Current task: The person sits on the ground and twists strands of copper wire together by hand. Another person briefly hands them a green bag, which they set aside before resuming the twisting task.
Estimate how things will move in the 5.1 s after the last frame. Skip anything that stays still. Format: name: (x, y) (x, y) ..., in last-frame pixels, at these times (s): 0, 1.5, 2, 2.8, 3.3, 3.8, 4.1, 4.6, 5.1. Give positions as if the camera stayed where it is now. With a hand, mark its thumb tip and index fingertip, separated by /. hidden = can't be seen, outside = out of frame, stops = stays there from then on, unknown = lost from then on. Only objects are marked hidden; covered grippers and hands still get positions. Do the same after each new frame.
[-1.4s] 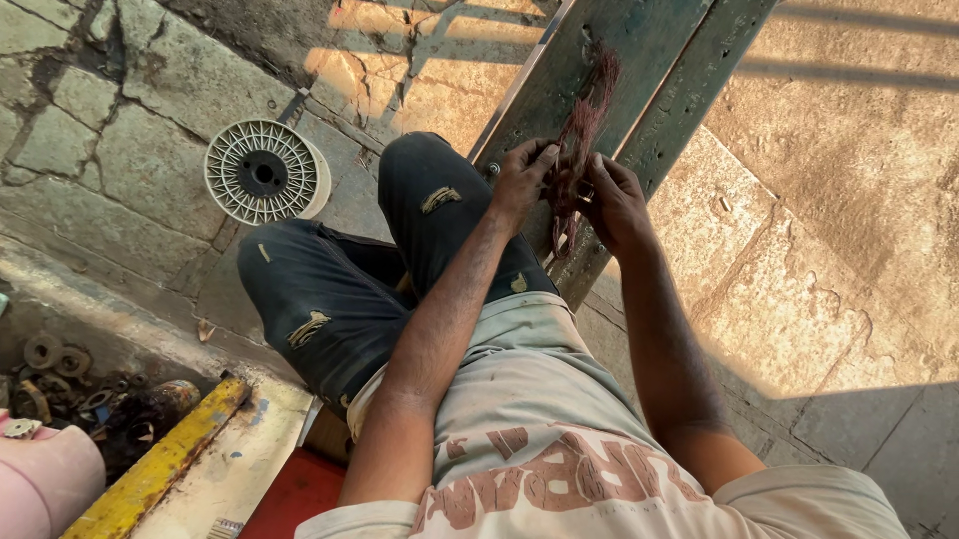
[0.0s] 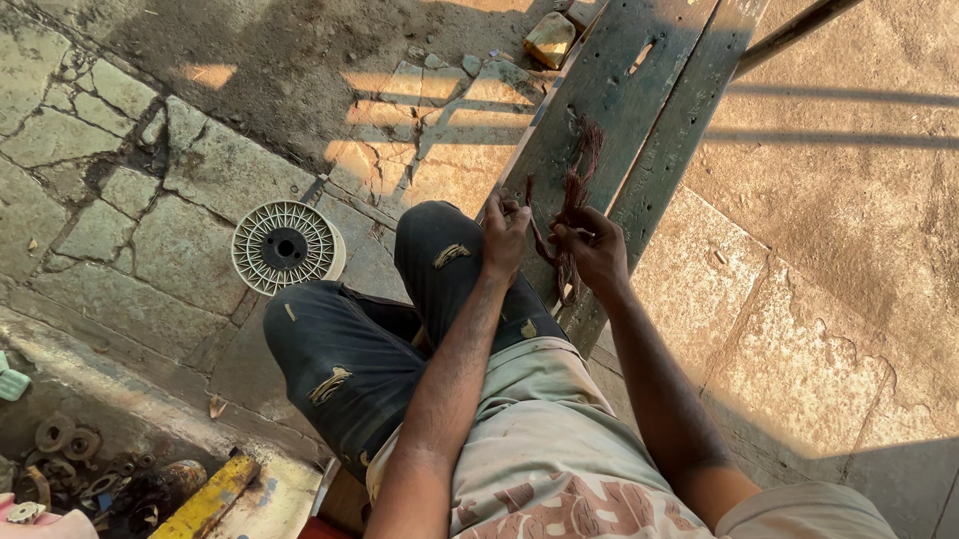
copper wire bundle with frayed cut ends: (566, 217) (525, 223) stops
left hand: (525, 206)/(516, 196) (536, 231)/(538, 232) (540, 235)/(540, 234) (533, 228)/(536, 230) (533, 231)/(535, 229) (533, 235)/(536, 231) (537, 239)/(539, 233) (531, 236)/(528, 237) (536, 243)/(535, 237)
right hand: (557, 229)/(557, 217) (543, 215)/(544, 210) (541, 217)/(542, 213) (552, 215)/(553, 213) (552, 215)/(551, 218) (546, 219)/(548, 218) (542, 223)/(544, 221) (567, 216)/(565, 211) (545, 230)/(542, 227)

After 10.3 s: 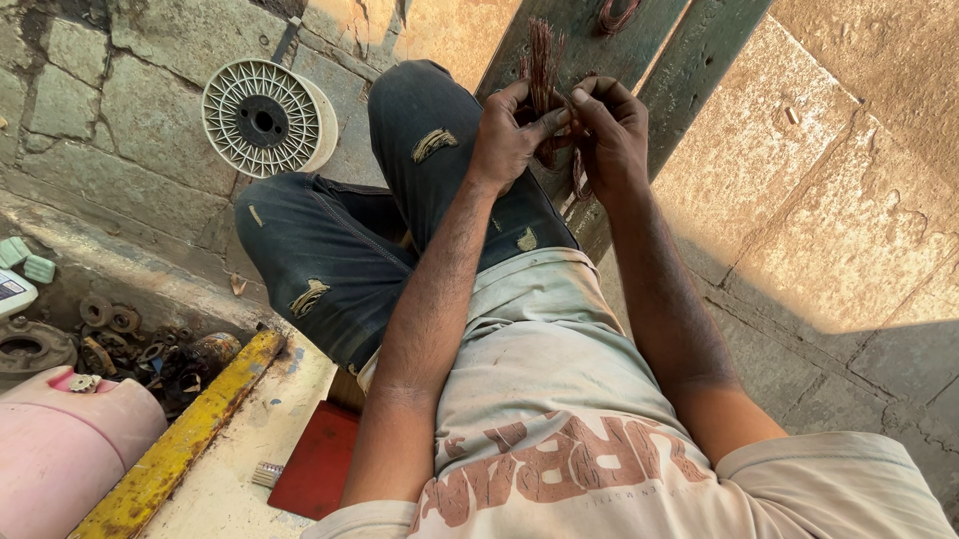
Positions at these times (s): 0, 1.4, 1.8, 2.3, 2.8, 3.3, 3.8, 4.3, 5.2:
right hand: (582, 91)/(582, 88) (596, 84)/(590, 83) (577, 92)/(578, 88) (601, 84)/(594, 85) (577, 92)/(573, 87) (591, 85)/(581, 82) (566, 99)/(572, 87) (573, 92)/(573, 88) (568, 89)/(562, 81)

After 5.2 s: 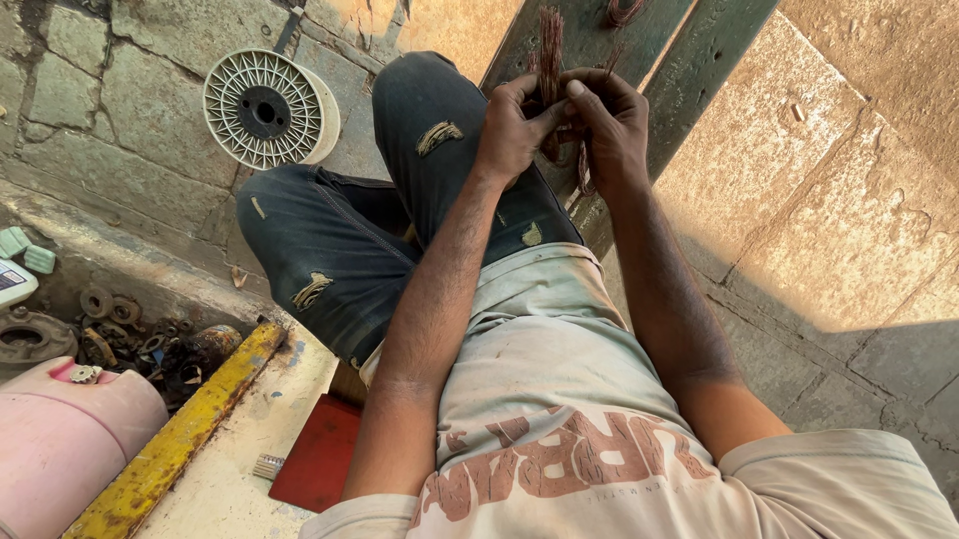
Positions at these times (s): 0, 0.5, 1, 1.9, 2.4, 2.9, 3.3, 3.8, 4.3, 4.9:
copper wire bundle with frayed cut ends: (550, 78) (552, 77) (549, 77) (546, 70) (543, 64) (540, 66) (538, 68) (541, 68) (538, 63) (532, 75)
left hand: (569, 104)/(568, 96) (572, 106)/(566, 93) (570, 94)/(570, 97) (566, 86)/(565, 92) (566, 81)/(563, 88) (561, 80)/(560, 81) (561, 79)/(557, 84) (563, 80)/(558, 81) (558, 75)/(556, 80) (553, 88)/(554, 95)
right hand: (575, 87)/(569, 79) (577, 83)/(574, 80) (588, 79)/(582, 75) (585, 80)/(577, 75) (582, 84)/(578, 74) (592, 81)/(585, 72) (606, 70)/(597, 69) (609, 71)/(590, 73) (568, 93)/(565, 84) (567, 105)/(564, 96)

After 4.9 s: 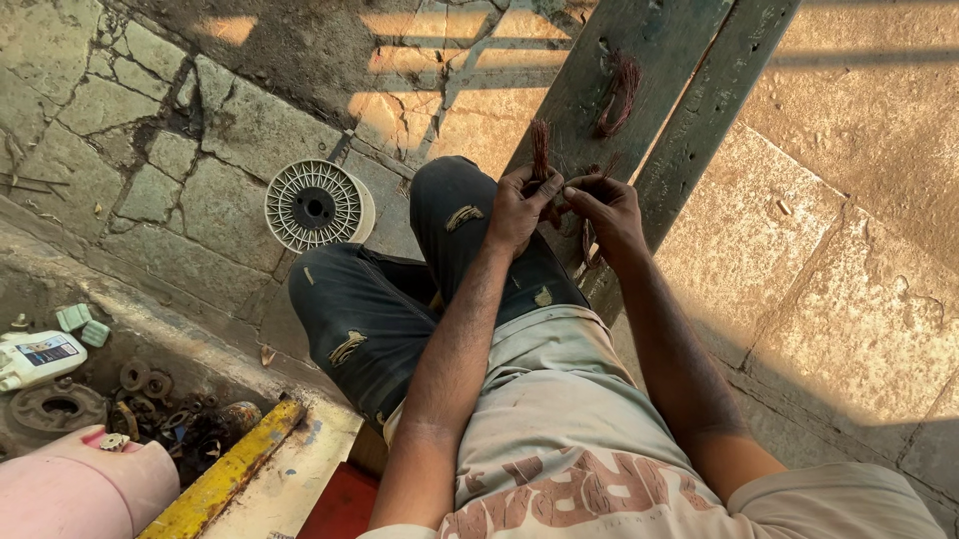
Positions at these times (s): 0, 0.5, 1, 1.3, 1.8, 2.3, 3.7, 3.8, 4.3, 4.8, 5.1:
right hand: (570, 190)/(567, 184) (579, 170)/(575, 168) (561, 180)/(558, 175) (558, 182)/(555, 179) (568, 171)/(566, 169) stops

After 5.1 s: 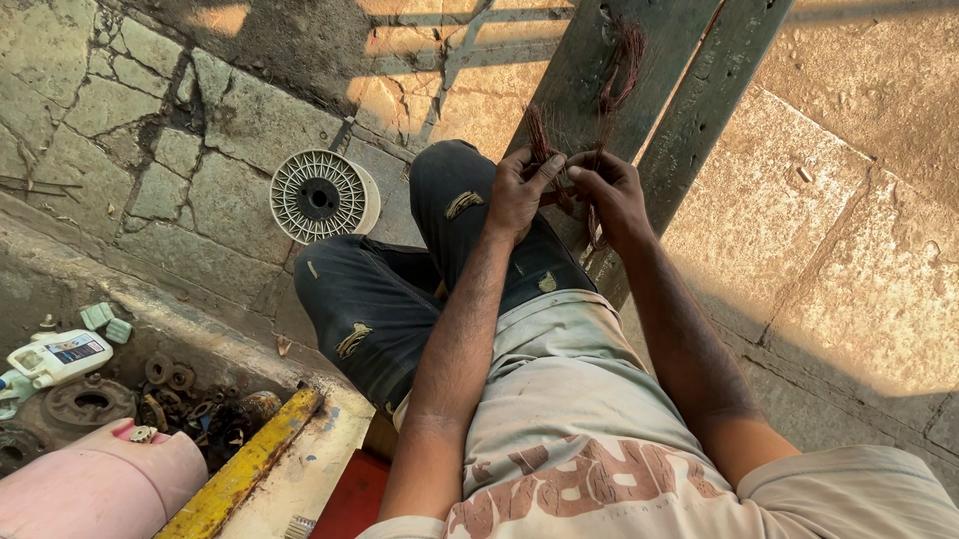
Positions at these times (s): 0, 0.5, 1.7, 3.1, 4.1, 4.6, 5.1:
copper wire bundle with frayed cut ends: (539, 151) (540, 153) (537, 154) (552, 168) (543, 166) stops
left hand: (558, 160)/(560, 166) (555, 161)/(561, 165) (549, 160)/(557, 161) (565, 177)/(566, 181) (558, 175)/(561, 183) stops
right hand: (575, 170)/(573, 166) (571, 175)/(571, 171) (566, 177)/(567, 173) (575, 184)/(570, 185) (574, 188)/(573, 185) stops

